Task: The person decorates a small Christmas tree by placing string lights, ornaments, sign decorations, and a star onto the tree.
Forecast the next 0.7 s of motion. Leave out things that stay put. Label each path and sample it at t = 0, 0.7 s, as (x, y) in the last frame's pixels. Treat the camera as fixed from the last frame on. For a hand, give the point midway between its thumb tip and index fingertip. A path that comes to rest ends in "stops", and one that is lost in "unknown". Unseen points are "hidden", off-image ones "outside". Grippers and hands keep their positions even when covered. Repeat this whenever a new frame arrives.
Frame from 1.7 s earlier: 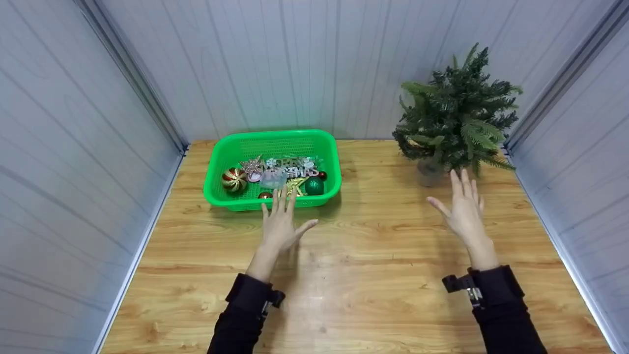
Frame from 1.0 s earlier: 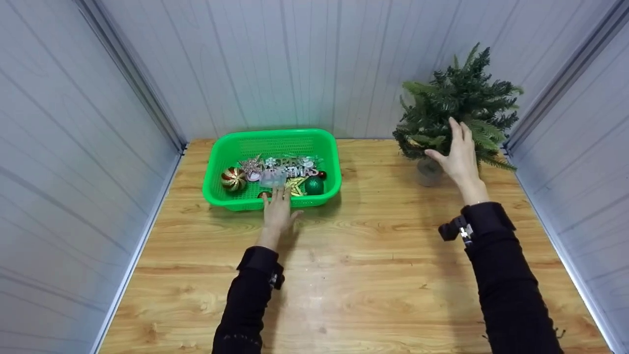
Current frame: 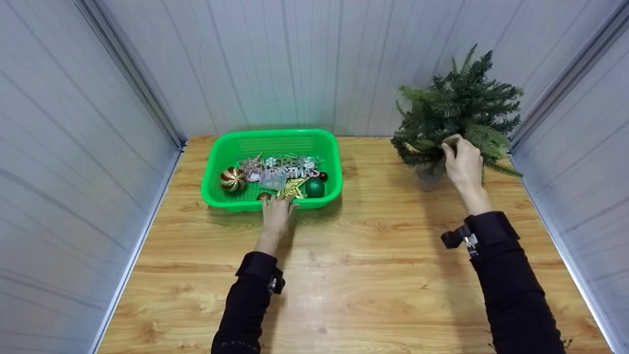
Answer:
small artificial Christmas tree: (456, 119) (443, 134)
right hand: (441, 141) (432, 162)

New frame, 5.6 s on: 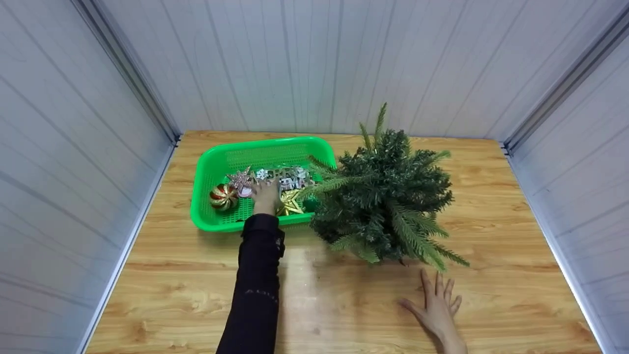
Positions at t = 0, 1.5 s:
string lights with clear battery box: (268, 184) (256, 121)
left hand: (276, 189) (257, 113)

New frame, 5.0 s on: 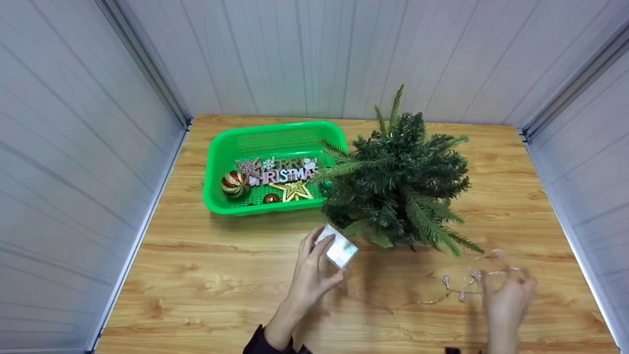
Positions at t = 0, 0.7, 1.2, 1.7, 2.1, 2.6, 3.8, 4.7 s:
string lights with clear battery box: (339, 247) (368, 266) (371, 250) (360, 238) (353, 230) (351, 228) (393, 299) (390, 292)
left hand: (336, 252) (366, 269) (329, 214) (328, 215) (329, 218) (329, 219) (384, 306) (359, 309)

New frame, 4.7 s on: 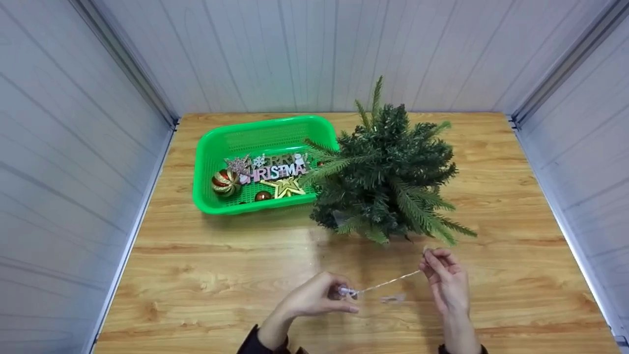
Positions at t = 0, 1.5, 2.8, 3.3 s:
string lights with clear battery box: (383, 284) (323, 268) (389, 209) hidden
left hand: (352, 303) (319, 251) (216, 175) unknown
right hand: (433, 253) (336, 271) (561, 232) unknown

